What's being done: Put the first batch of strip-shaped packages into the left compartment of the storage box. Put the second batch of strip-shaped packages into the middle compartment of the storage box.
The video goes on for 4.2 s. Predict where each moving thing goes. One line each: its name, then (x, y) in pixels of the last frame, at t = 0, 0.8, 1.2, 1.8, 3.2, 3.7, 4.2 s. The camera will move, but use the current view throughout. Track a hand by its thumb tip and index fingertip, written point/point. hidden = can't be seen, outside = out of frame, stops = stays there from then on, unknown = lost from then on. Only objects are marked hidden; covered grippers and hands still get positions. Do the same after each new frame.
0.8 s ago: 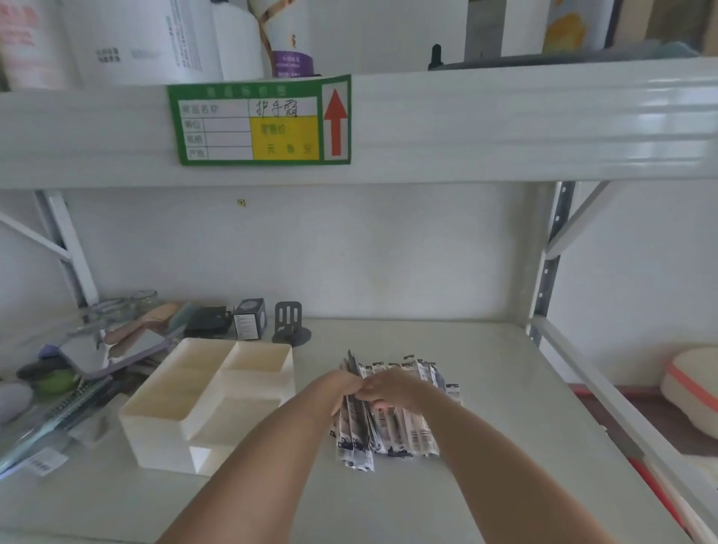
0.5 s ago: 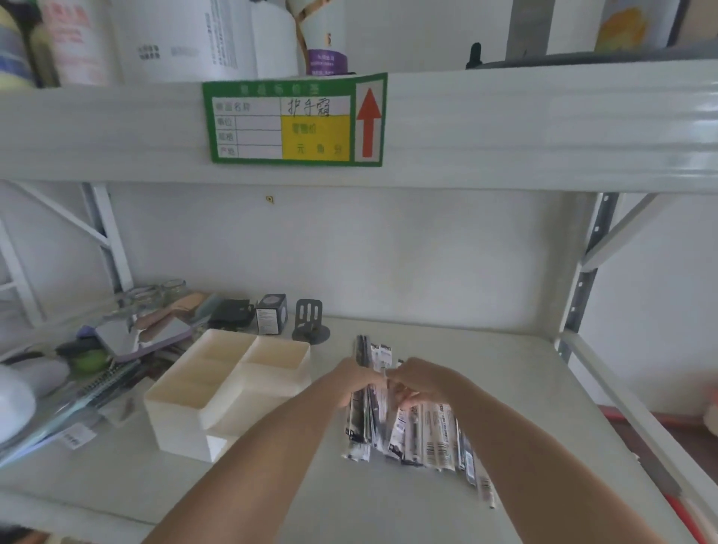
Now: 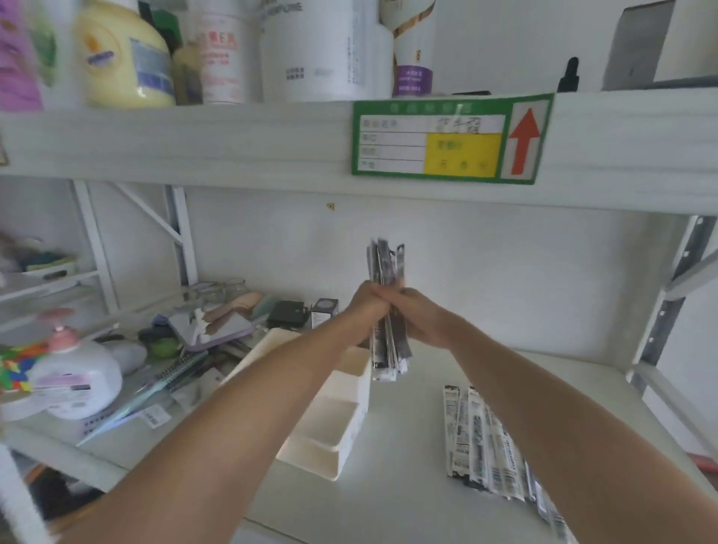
bundle of black-and-white strip packages: (388, 311) (299, 300) (291, 299) (301, 324) (283, 329) stops
left hand: (403, 281)/(401, 292) (311, 283)/(303, 288) (300, 284)/(294, 285) (302, 340)/(309, 318) (262, 312)/(267, 312) (317, 253)/(319, 256) (485, 417)/(456, 407)
right hand: (371, 286)/(365, 300) (292, 313)/(293, 321) (286, 319)/(290, 318) (282, 347)/(289, 336) (331, 330)/(347, 317) (546, 369)/(562, 401) (493, 417)/(491, 414)

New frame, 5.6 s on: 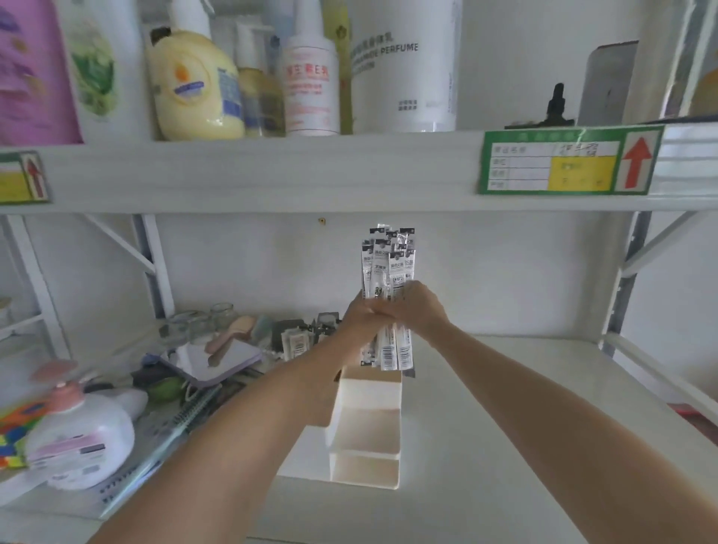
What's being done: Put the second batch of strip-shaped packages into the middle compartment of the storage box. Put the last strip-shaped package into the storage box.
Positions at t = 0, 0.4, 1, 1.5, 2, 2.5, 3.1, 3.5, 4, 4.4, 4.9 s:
bundle of black-and-white strip packages: (389, 298) (373, 292) (397, 320) (380, 327) (377, 335) stops
single black-and-white strip package: (568, 436) (568, 436) (568, 436) (568, 436) (568, 436) (568, 436) (568, 436) (568, 436) (567, 452) (446, 316) (321, 324)
left hand: (401, 317)/(401, 306) (388, 314)/(388, 298) (401, 354)/(396, 325) (370, 296)/(371, 307) (355, 281)/(353, 284) (343, 293)/(349, 291) (375, 253)/(368, 246) (529, 390)/(505, 388) (550, 432)/(562, 440) (450, 316)/(453, 324) (327, 329)/(313, 334)
right hand: (364, 299)/(400, 304) (350, 302)/(379, 303) (375, 342)/(382, 340) (366, 357)/(369, 345) (364, 324)/(371, 321) (370, 326)/(368, 320) (405, 301)/(438, 301) (579, 394)/(581, 398) (566, 448)/(579, 449) (443, 335)/(444, 335) (328, 328)/(330, 334)

